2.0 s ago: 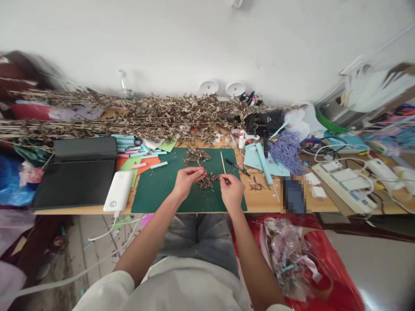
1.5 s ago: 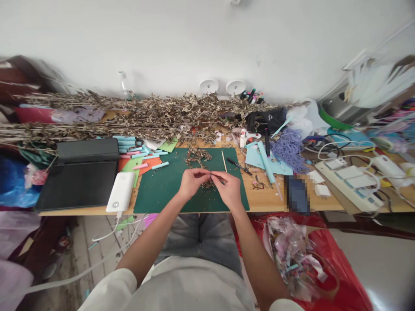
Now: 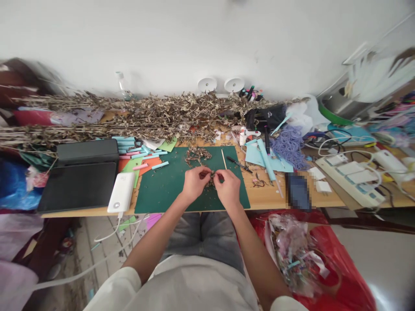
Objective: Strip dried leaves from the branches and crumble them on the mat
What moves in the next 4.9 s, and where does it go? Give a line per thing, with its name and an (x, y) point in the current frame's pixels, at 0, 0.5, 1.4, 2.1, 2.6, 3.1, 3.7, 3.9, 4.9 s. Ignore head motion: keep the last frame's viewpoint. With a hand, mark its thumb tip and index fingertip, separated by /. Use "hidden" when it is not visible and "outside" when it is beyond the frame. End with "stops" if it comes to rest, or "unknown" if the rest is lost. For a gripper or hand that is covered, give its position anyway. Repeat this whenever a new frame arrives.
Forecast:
small dried leaf sprig: hidden hidden hidden hidden (182, 146) (201, 158) (206, 171) (208, 172) (212, 174)
left hand: (209, 174)/(212, 173) (215, 173)/(217, 172) (215, 173)/(214, 175) (191, 156)/(191, 155) (184, 147)/(184, 146) (202, 165)/(203, 165) (206, 173)/(205, 170) (208, 174)/(207, 171) (211, 176)/(211, 175)
right hand: (217, 175)/(214, 174) (222, 173)/(218, 170) (220, 174)/(217, 172) (221, 172)/(221, 176) (220, 170)/(218, 172) (204, 161)/(204, 155) (209, 174)/(208, 167) (209, 174)/(206, 173) (215, 175)/(211, 175)

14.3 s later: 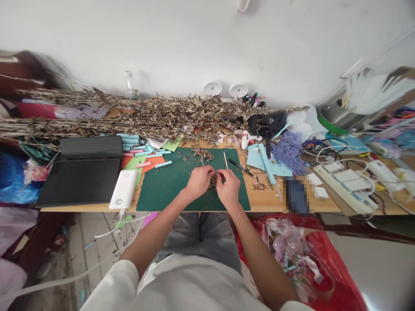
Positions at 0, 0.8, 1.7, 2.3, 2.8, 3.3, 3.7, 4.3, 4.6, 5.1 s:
small dried leaf sprig: hidden hidden (215, 148) (212, 164) (214, 170) stops
left hand: (212, 172)/(215, 175) (195, 162)/(196, 158) (206, 168)/(206, 166) (212, 166)/(211, 160) (214, 172)/(213, 169) (212, 174)/(213, 172) stops
right hand: (219, 174)/(215, 173) (220, 168)/(218, 170) (215, 148)/(215, 150) (213, 169)/(207, 166) (215, 172)/(214, 168) (214, 174)/(213, 172) (215, 174)/(215, 173) (216, 176)/(215, 173) (216, 176)/(215, 173) (220, 175)/(216, 173)

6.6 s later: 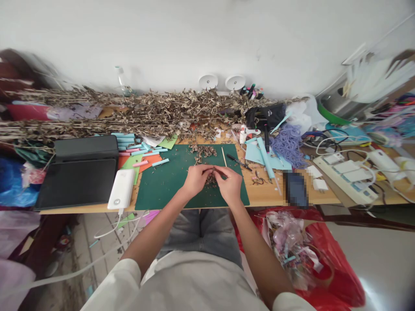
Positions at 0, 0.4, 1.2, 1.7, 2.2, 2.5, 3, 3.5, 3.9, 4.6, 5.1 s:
small dried leaf sprig: hidden hidden hidden hidden (216, 149) (218, 146) (215, 163) (213, 168) (211, 166) hidden hidden
left hand: (211, 170)/(216, 169) (210, 172)/(213, 173) (208, 170)/(212, 169) (213, 172)/(213, 171) (198, 165)/(202, 158) (199, 162)/(201, 157) (214, 166)/(214, 160) (214, 171)/(212, 167) (213, 168)/(211, 165) (196, 159)/(199, 154) (198, 160)/(201, 160)
right hand: (216, 172)/(212, 167) (217, 172)/(212, 171) (217, 171)/(214, 171) (218, 166)/(218, 168) (219, 150)/(215, 150) (219, 146)/(220, 146) (216, 165)/(215, 164) (214, 170)/(212, 169) (213, 168)/(213, 165) (216, 170)/(212, 170) (219, 169)/(215, 169)

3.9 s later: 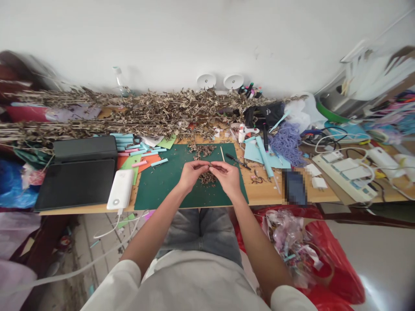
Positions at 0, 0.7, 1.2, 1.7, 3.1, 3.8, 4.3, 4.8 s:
small dried leaf sprig: hidden hidden (199, 158) (208, 163) (209, 165) (210, 166) (209, 163) (210, 163)
left hand: (211, 167)/(210, 164) (195, 158)/(198, 154) (197, 159)/(200, 160) (208, 166)/(209, 164) (211, 166)/(209, 164) (210, 168)/(210, 166) (210, 165)/(209, 163) (207, 164)/(210, 163)

